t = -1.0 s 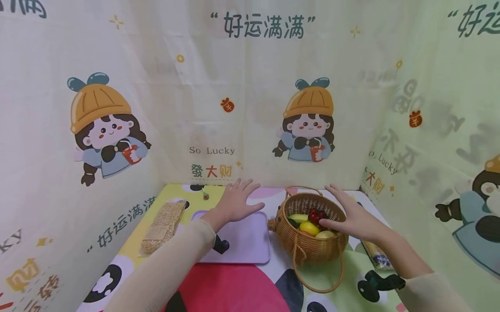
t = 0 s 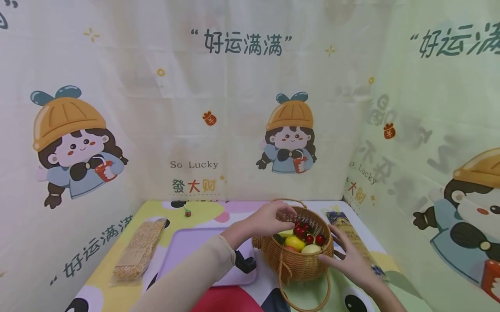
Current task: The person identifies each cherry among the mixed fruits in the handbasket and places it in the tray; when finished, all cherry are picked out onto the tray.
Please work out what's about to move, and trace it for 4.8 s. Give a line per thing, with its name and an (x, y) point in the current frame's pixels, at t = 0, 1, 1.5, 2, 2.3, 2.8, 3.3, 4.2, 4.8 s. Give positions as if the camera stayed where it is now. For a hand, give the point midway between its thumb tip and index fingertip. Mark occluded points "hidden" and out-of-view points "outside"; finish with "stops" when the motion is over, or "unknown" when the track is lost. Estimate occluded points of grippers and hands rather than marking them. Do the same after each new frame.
dark red cherry: hidden hidden hidden hidden hidden hidden (267, 194) (237, 228) (236, 234)
left hand: (297, 224) (304, 230) (308, 235) (307, 238) (308, 235) (308, 214) (277, 201) (242, 232) (239, 240)

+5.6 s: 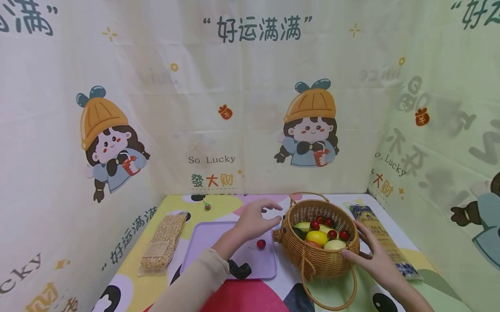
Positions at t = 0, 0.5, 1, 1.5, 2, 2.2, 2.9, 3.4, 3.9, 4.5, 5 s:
red cherry: (314, 225) (314, 225) (314, 225) (314, 225) (316, 228) (316, 228) (323, 222) (330, 218) (306, 218) (255, 220) (237, 228)
left hand: (281, 217) (315, 215) (323, 219) (326, 224) (325, 229) (323, 230) (332, 226) (337, 225) (310, 220) (258, 223) (240, 232)

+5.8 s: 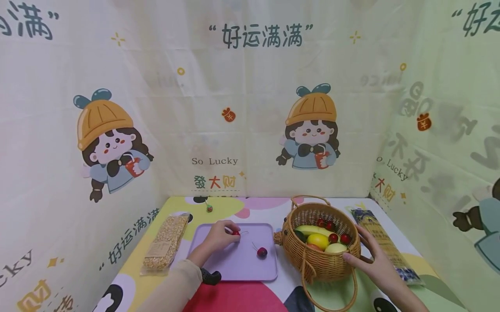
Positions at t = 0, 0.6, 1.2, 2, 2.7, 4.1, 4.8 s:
red cherry: (333, 237) (333, 237) (333, 237) (333, 237) (333, 238) (327, 214) (256, 211)
left hand: (239, 237) (261, 224) (320, 233) (340, 234) (341, 239) (331, 221) (260, 216)

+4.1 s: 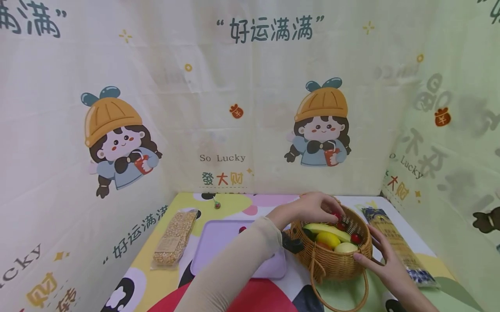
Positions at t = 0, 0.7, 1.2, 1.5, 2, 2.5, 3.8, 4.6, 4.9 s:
red cherry: (338, 214) (265, 210) (235, 220) (224, 227) (220, 231) (221, 233) stops
left hand: (343, 221) (269, 214) (237, 223) (227, 231) (224, 237) (224, 235) (333, 233) (343, 228) (357, 236)

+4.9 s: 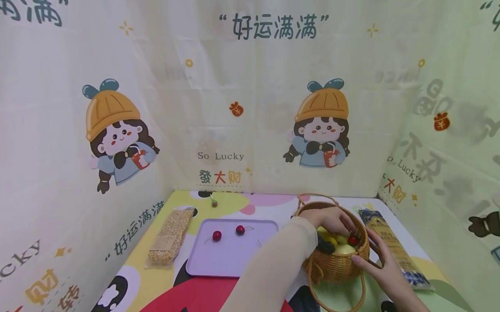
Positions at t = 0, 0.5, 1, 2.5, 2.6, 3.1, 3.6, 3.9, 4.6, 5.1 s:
red cherry: (353, 240) (353, 241) (352, 241) (312, 216) (302, 216) (257, 234) (225, 249) (216, 252) stops
left hand: (355, 237) (355, 246) (358, 244) (322, 224) (313, 224) (262, 242) (230, 256) (221, 260) (221, 259) (260, 248)

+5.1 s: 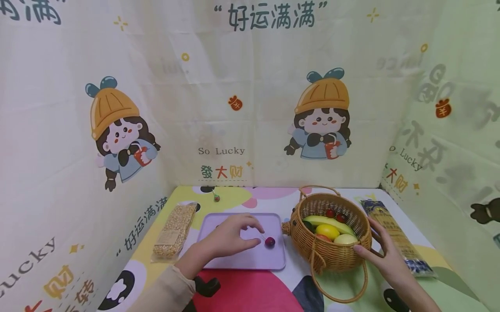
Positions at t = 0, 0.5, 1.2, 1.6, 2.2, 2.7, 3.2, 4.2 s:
red cherry: (341, 218) (341, 218) hidden hidden hidden hidden hidden (350, 235)
left hand: (261, 241) (313, 225) (340, 217) (348, 215) (352, 227) (348, 232) (351, 229) (360, 241)

